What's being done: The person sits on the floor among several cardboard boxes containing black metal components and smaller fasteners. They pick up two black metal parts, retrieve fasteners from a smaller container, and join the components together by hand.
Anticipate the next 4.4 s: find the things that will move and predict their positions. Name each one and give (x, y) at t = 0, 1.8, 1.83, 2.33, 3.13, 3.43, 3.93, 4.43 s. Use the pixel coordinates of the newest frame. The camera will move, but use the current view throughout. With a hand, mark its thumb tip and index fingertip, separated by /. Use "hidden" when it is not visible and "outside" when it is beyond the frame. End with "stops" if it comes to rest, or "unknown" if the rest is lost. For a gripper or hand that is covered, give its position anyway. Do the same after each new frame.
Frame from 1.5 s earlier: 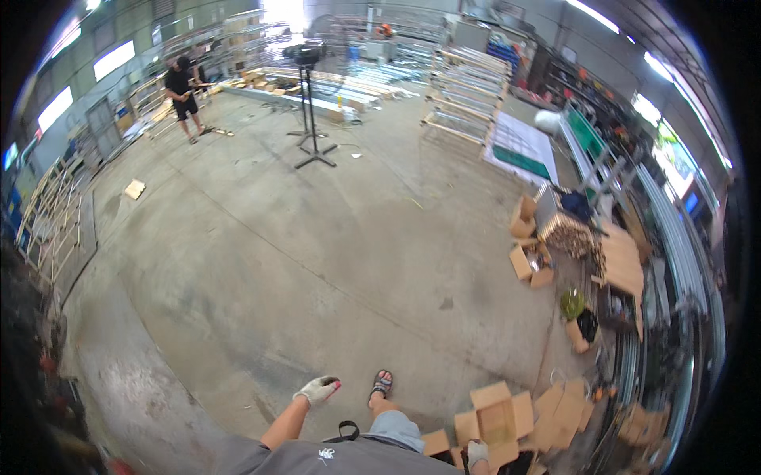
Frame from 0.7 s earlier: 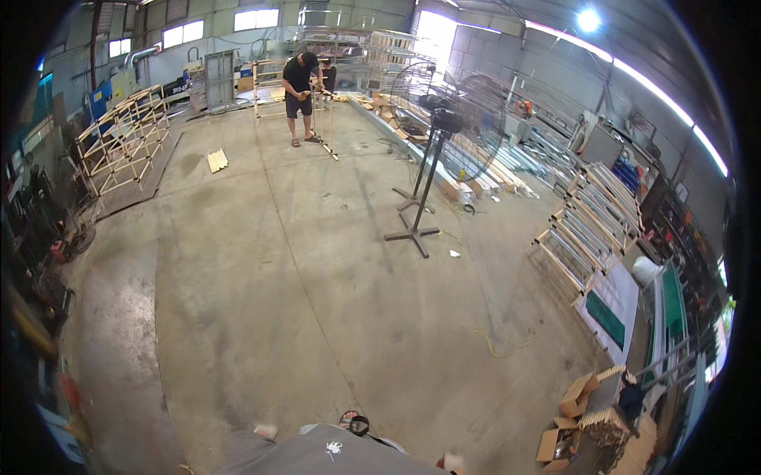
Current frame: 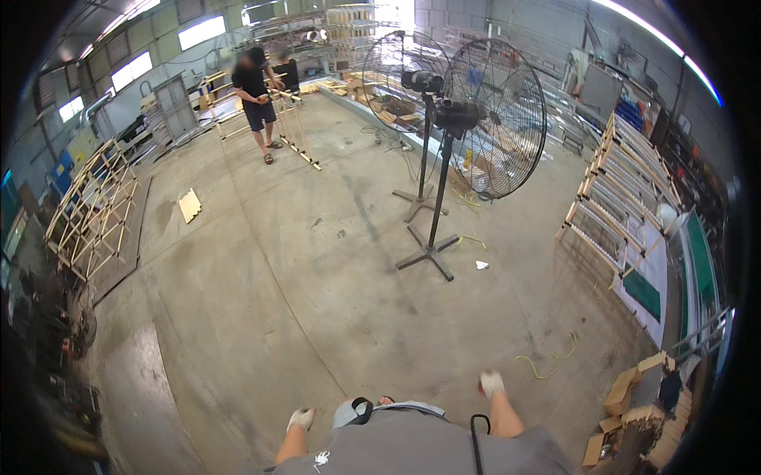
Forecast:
black pedestal fan: (464, 118) (467, 114) (464, 115) (453, 121) (469, 152) (468, 163) (472, 177) (483, 190)
left hand: (322, 404)/(322, 408) (432, 110)/(442, 92) (429, 110)/(439, 92) (416, 103)/(436, 92) (437, 117)/(463, 112) (443, 123)/(470, 120) (450, 129)/(480, 129) (459, 134)/(488, 137)
right hand: (493, 374)/(493, 377) (468, 164)/(475, 168) (466, 165)/(473, 169) (457, 165)/(464, 170) (461, 190)/(467, 198) (463, 198)/(467, 206) (468, 206)/(473, 215) (475, 213)/(479, 222)

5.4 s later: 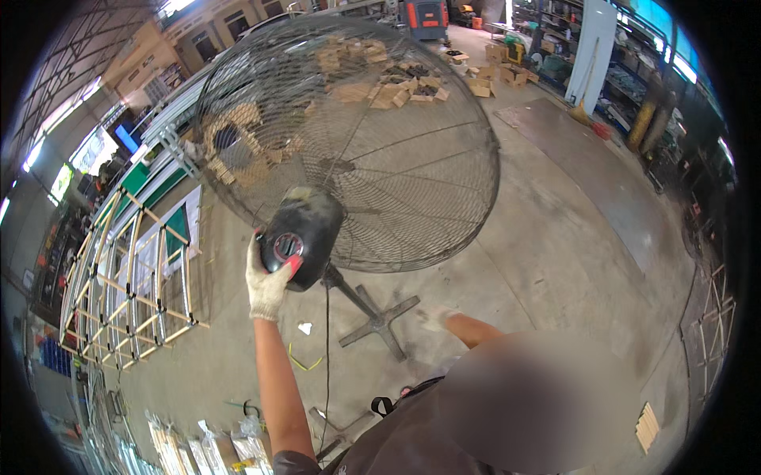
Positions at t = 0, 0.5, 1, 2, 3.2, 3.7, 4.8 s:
black pedestal fan: (309, 226) (300, 263) stops
left hand: (302, 255)/(270, 227) (448, 324)/(445, 324) (465, 300)/(468, 308) (484, 163)/(486, 167) (459, 93)/(460, 95) (431, 54)/(431, 56) (430, 59)/(431, 61)
right hand: (427, 320)/(426, 308) (554, 310)/(555, 307) (549, 204)/(544, 201) (549, 113)/(550, 115) (498, 60)/(498, 61) (502, 73)/(503, 75) (459, 43)/(460, 43)

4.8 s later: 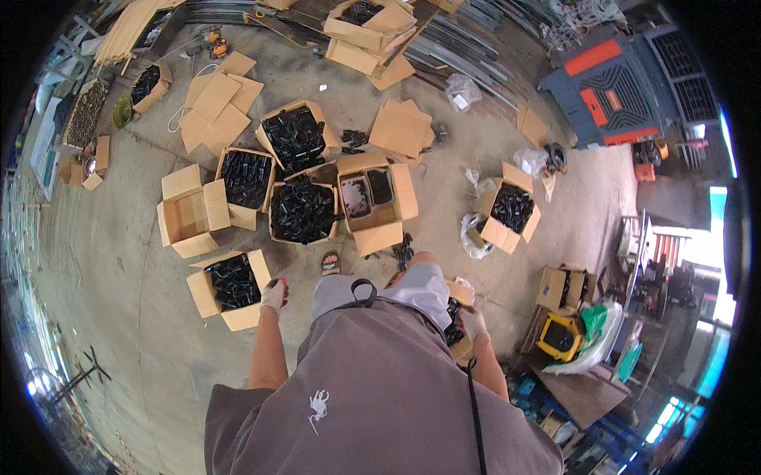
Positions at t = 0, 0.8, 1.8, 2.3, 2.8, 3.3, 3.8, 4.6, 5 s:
cardboard box with two fastener tubs: (371, 202) (371, 202) (371, 202) (368, 195) (427, 248) (450, 250) stops
black metal elbow joint: hidden hidden hidden hidden hidden (422, 166) (422, 166) (399, 174) (403, 204)
left hand: (283, 280)/(285, 281) (401, 277)/(402, 278) (452, 208)/(457, 216) (385, 223)/(386, 228) (462, 260)/(464, 265) (472, 275)/(469, 282) (451, 253)/(453, 267) (397, 163)/(396, 164) (413, 166)/(420, 169)
right hand: (461, 309)/(460, 309) (514, 133)/(513, 133) (385, 140)/(381, 138) (364, 161)/(359, 162) (413, 214)/(407, 215) (457, 215)/(455, 214) (403, 186)/(403, 183) (368, 229)/(360, 239) (386, 188)/(378, 189)

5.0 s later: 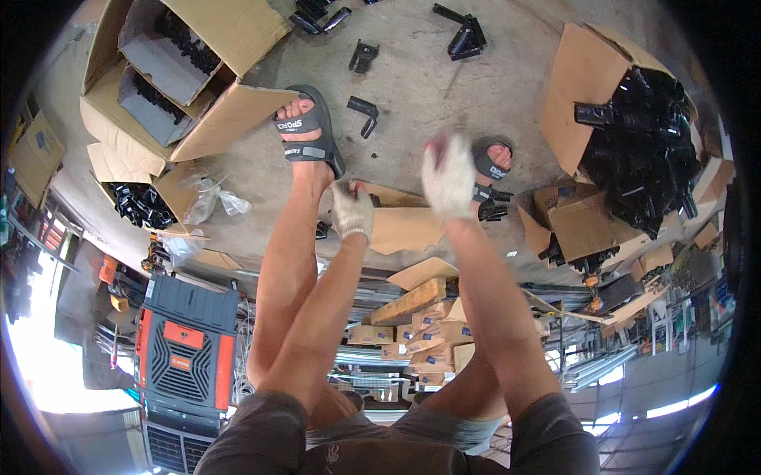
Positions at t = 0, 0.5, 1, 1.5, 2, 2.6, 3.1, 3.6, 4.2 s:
bunch of black metal joint parts: (315, 14) (315, 14) (315, 14) (315, 14) (315, 14) (315, 14) (368, 6) (413, 60) (413, 60)
black metal joint piece: (366, 197) (362, 204) (388, 162) (449, 83) (449, 83) hidden hidden hidden hidden
black metal elbow joint: (321, 229) (321, 229) (321, 229) (321, 229) (323, 212) (381, 121) hidden hidden hidden
left hand: (362, 187)/(343, 179) (343, 206)/(349, 209) (386, 155)/(394, 158) (272, 202)/(282, 210) (332, 209)/(330, 213) (384, 122)/(383, 86) (415, 60)/(395, 14) (354, 152)/(347, 115) (339, 371)/(341, 360)
right hand: (425, 147)/(442, 136) (392, 230)/(398, 215) (404, 171)/(414, 165) (489, 135)/(490, 128) (459, 105)/(464, 96) outside outside outside (446, 292)/(467, 262)

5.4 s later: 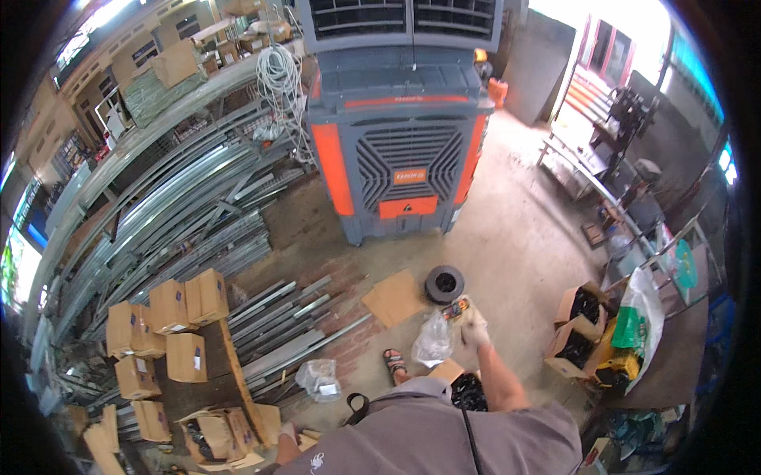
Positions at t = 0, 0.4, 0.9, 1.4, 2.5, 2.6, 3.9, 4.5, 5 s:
left hand: (293, 413)/(298, 419) (305, 408)/(310, 414) (281, 334)/(284, 341) (324, 297)/(327, 305) (332, 277)/(333, 285) (332, 277)/(334, 285) (455, 401)/(457, 399) (447, 422)/(447, 420) (412, 443)/(413, 439)
right hand: (469, 322)/(469, 322) (401, 250)/(400, 249) (465, 182)/(461, 184) (485, 144)/(489, 143) (481, 143)/(483, 134) (482, 143)/(483, 135) (334, 248)/(335, 251) (298, 340)/(300, 340) (256, 437)/(258, 432)

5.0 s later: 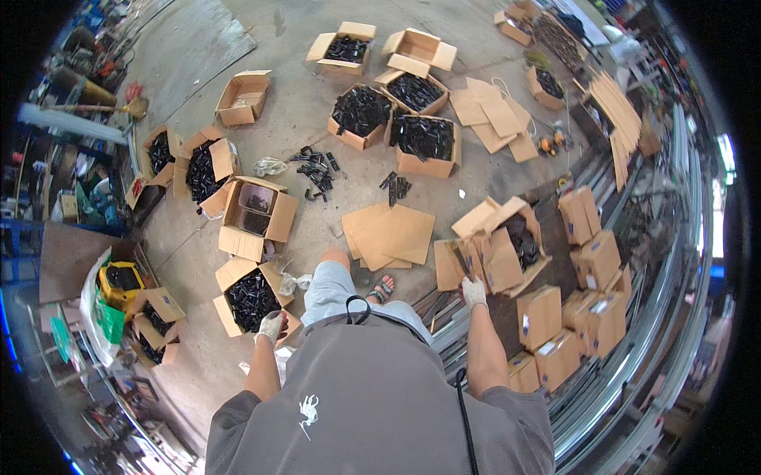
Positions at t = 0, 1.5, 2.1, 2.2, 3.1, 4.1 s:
left hand: (281, 316)/(282, 317) (304, 171)/(303, 178) (311, 184)/(313, 189) (316, 200)/(316, 205) (329, 281)/(328, 290) (329, 263)/(327, 271)
right hand: (456, 276)/(455, 278) (464, 135)/(461, 138) (434, 164)/(433, 168) (427, 174)/(427, 178) (378, 169)/(376, 166) (373, 157)/(373, 151)

